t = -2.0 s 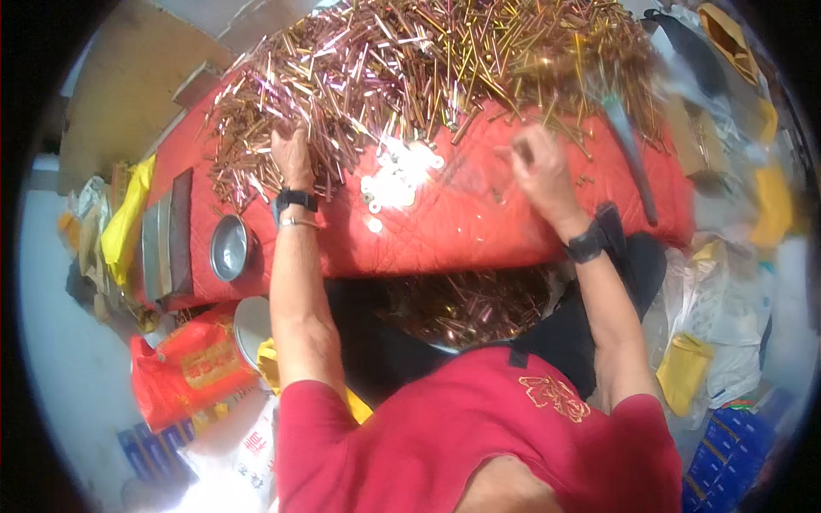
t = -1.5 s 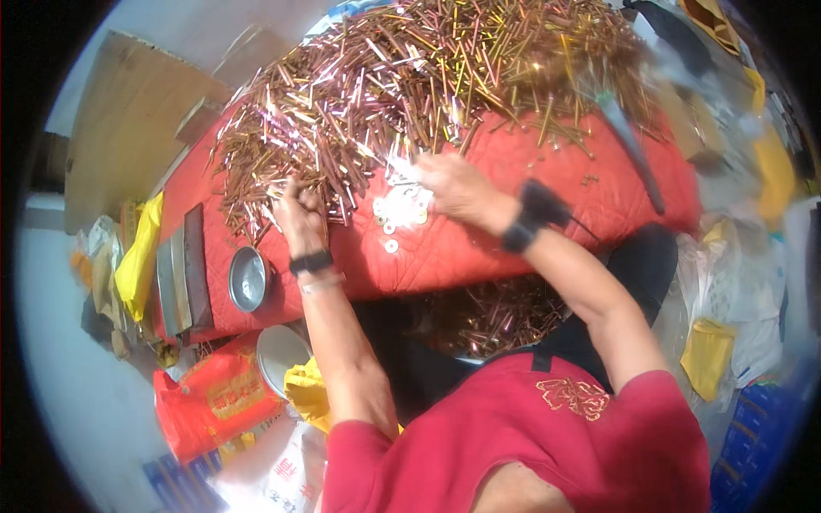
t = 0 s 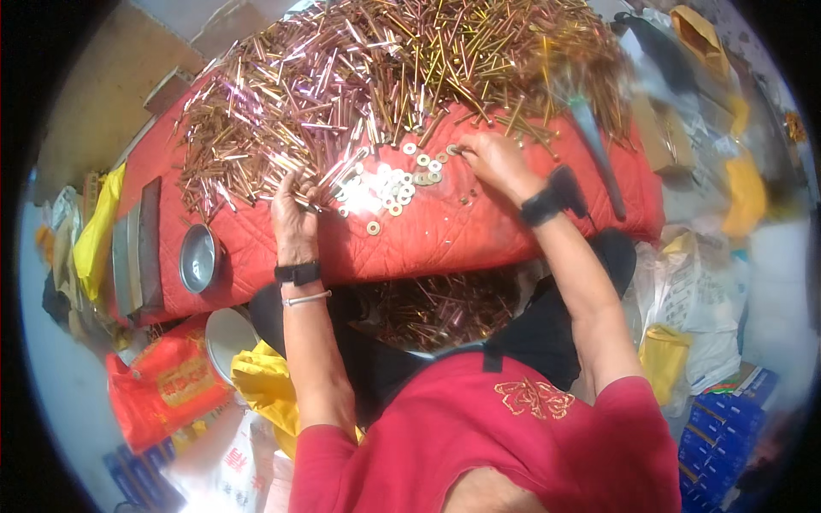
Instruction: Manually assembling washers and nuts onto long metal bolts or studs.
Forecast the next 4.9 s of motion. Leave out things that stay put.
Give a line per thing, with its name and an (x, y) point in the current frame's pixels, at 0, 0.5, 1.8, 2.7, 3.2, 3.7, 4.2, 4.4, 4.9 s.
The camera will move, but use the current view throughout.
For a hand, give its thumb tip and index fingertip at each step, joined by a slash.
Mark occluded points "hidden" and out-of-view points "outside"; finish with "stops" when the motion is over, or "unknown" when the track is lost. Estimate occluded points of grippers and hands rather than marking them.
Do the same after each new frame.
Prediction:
bunch of metal sleeves: (303, 192) (351, 211) (401, 225) (377, 228) (388, 229) (393, 233) (411, 239) stops
long brass-coloured bolt: (457, 151) (434, 135) (445, 245) (409, 221) (400, 225) (421, 238) (440, 250) stops
shiny metal sleeve: hidden (371, 187) (416, 256) (405, 219) (400, 230) (418, 246) (436, 257) stops
left hand: (294, 170)/(300, 170) (349, 186)/(354, 179) (424, 243)/(423, 245) (372, 206)/(382, 200) (390, 209)/(401, 205) (414, 231)/(428, 231) (434, 243)/(442, 248) (435, 247)/(443, 253) (438, 250)/(442, 257)
right hand: (467, 151)/(463, 150) (459, 139)/(450, 139) (466, 248)/(452, 240) (430, 210)/(427, 203) (477, 189)/(475, 182) (462, 199)/(457, 195) (461, 216)/(456, 212) (462, 226)/(457, 221) (458, 223)/(449, 207)

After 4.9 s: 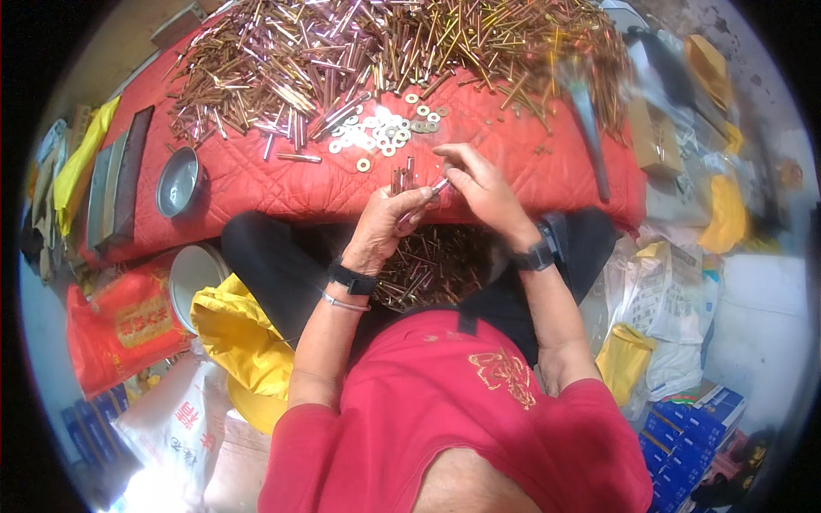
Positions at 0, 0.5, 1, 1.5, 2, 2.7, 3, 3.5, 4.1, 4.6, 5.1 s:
bunch of metal sleeves: (403, 178) (402, 181) (402, 182) (404, 184) (399, 179) (423, 214) (375, 164) (373, 173) (373, 172) (373, 170) (384, 167)
long brass-coloured bolt: hidden hidden hidden hidden hidden hidden hidden (467, 88) (456, 139) (451, 140) (419, 167)
shiny metal sleeve: hidden hidden hidden hidden hidden hidden hidden hidden (389, 175) (398, 160) (414, 164)
left hand: (425, 191)/(427, 200) (423, 193)/(426, 204) (422, 194)/(429, 204) (423, 195)/(433, 203) (420, 189)/(431, 200) (435, 215)/(424, 216) (392, 166)/(403, 176) (382, 163)/(390, 157) (383, 165)/(390, 163) (388, 158)/(387, 152) (404, 161)/(402, 155)
right hand: (449, 166)/(442, 151) (447, 168)/(438, 143) (444, 172)/(438, 148) (443, 172)/(437, 151) (440, 166)/(436, 143) (435, 184)/(428, 180) (500, 107)/(495, 104) (485, 102)/(472, 90) (466, 135)/(466, 135) (459, 143)/(460, 138) (440, 157)/(439, 145)

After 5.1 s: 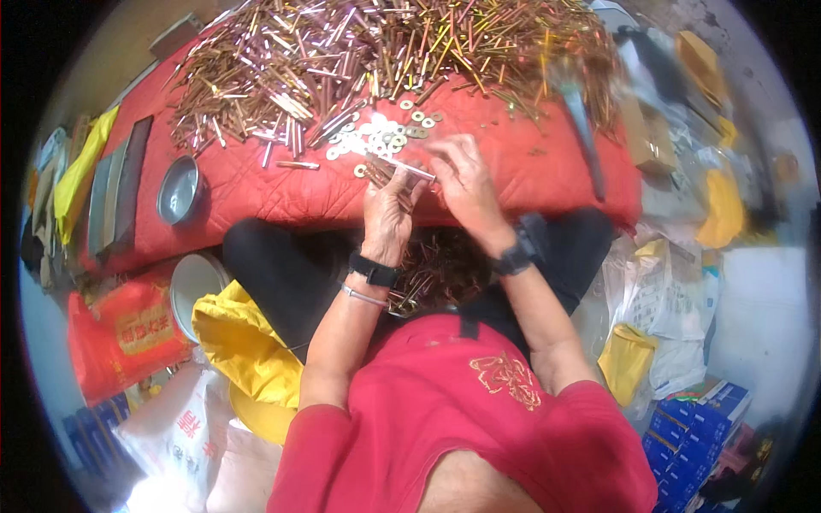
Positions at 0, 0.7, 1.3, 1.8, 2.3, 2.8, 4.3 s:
bunch of metal sleeves: (381, 173) (379, 177) (402, 179) (402, 181) (400, 179) (400, 179) (387, 135)
long brass-coloured bolt: (416, 172) (405, 177) (433, 187) (433, 189) (430, 186) (432, 191) hidden
shiny metal sleeve: (410, 169) (403, 183) (428, 191) (429, 193) (427, 190) (428, 193) hidden
left hand: (400, 166)/(399, 160) (396, 171)/(409, 179) (428, 186)/(433, 198) (428, 189)/(430, 200) (423, 183)/(431, 194) (423, 187)/(429, 199) (407, 133)/(405, 129)
right hand: (436, 161)/(435, 149) (485, 126)/(483, 117) (451, 168)/(449, 174) (441, 163)/(435, 142) (445, 166)/(436, 144) (443, 169)/(437, 140) (536, 120)/(537, 112)

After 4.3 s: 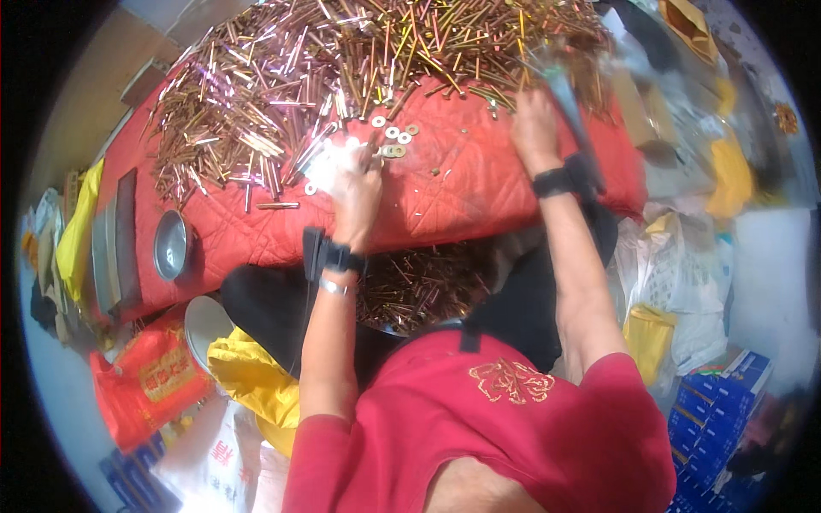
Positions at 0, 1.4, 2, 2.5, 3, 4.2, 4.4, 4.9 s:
bunch of metal sleeves: (361, 159) (360, 211) (354, 208) (353, 189) (366, 174) (353, 190) (356, 186) (359, 186)
long brass-coloured bolt: (523, 85) hidden (438, 158) (435, 159) (431, 163) (422, 191) (418, 191) (406, 185)
shiny metal sleeve: hidden (376, 194) (378, 200) (385, 172) (392, 181) (379, 179) (387, 178) (394, 178)
left hand: (381, 154)/(379, 149) (363, 191)/(368, 181) (373, 191)/(372, 195) (375, 171)/(375, 168) (388, 163)/(390, 158) (371, 178)/(374, 164) (376, 176)/(377, 165) (380, 178)/(381, 164)
right hand: (520, 112)/(520, 103) (425, 164)/(427, 159) (443, 158)/(442, 154) (443, 162)/(432, 155) (439, 167)/(426, 161) (433, 199)/(416, 176) stops

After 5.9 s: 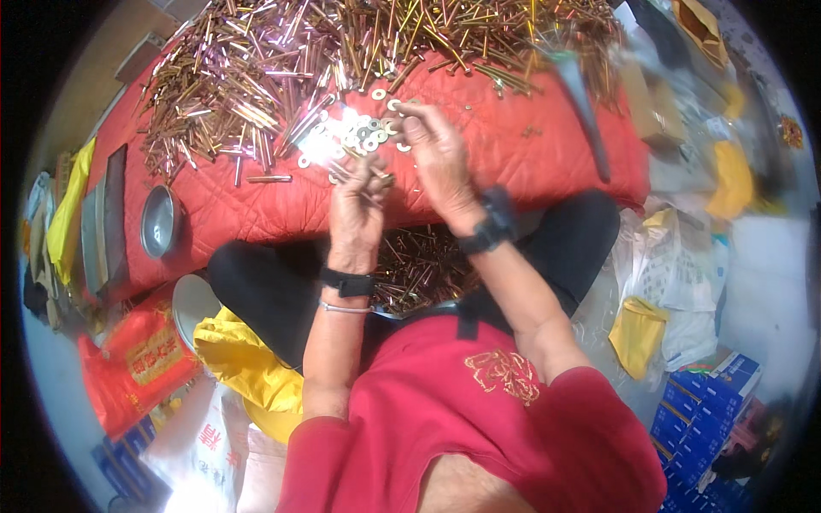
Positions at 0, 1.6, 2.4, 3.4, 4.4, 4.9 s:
bunch of metal sleeves: (346, 171) (384, 186) (383, 186) (388, 183) (402, 198) (371, 170)
long brass-coloured bolt: (372, 171) (425, 185) (428, 182) (429, 189) (427, 217) hidden
shiny metal sleeve: (372, 172) (419, 189) (423, 187) (425, 192) (421, 231) hidden
left hand: (356, 161)/(368, 157) (412, 186)/(418, 194) (411, 188)/(415, 197) (416, 187)/(428, 196) (422, 197)/(426, 201) (390, 130)/(392, 125)
right hand: (408, 123)/(403, 115) (439, 162)/(437, 173) (441, 158)/(451, 168) (439, 168)/(434, 141) (438, 156)/(426, 146) (518, 97)/(518, 85)

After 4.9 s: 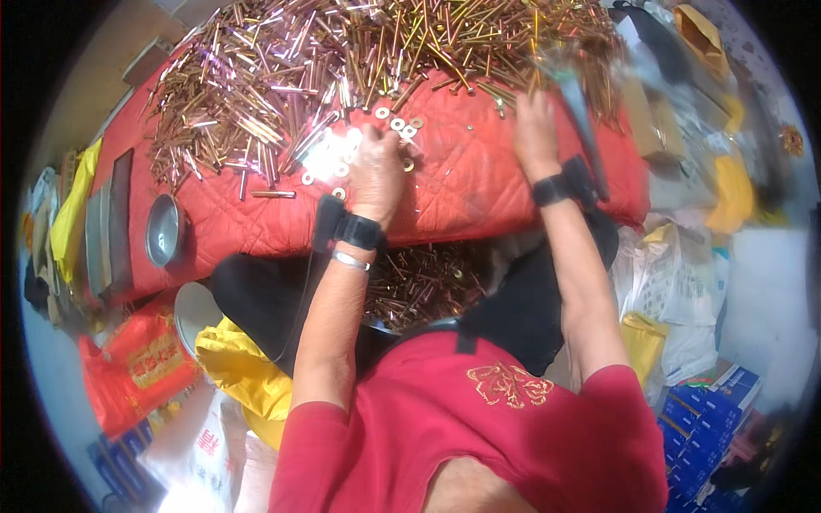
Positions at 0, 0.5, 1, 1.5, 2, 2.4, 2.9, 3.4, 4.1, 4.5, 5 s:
bunch of metal sleeves: (376, 187) (350, 162) (360, 202) (365, 216) (357, 209) (385, 204) (400, 202) (384, 196) (391, 208) stops
long brass-coloured bolt: (534, 85) (463, 156) (444, 150) (421, 169) (423, 176) (425, 195) (396, 186) (412, 186) (435, 206) (442, 216) (436, 213)
shiny metal sleeve: hidden hidden (371, 194) (373, 196) (368, 190) (402, 186) (400, 193) (408, 195) (428, 211) stops
left hand: (395, 146)/(397, 141) (376, 160)/(378, 157) (368, 190)/(367, 182) (368, 198)/(366, 183) (357, 190)/(354, 181) (387, 185)/(385, 177) (387, 181)/(398, 176) (405, 189)/(410, 185) (421, 208)/(427, 209) (428, 219)/(432, 222) (427, 213)/(430, 214)
right hand: (522, 115)/(522, 103) (496, 156)/(496, 144) (451, 165)/(445, 154) (428, 164)/(426, 163) (426, 169)/(422, 164) (435, 202)/(429, 190) (491, 112)/(494, 109) (460, 162)/(454, 157) (455, 200)/(450, 188) (456, 203)/(462, 203) (442, 190)/(435, 161)

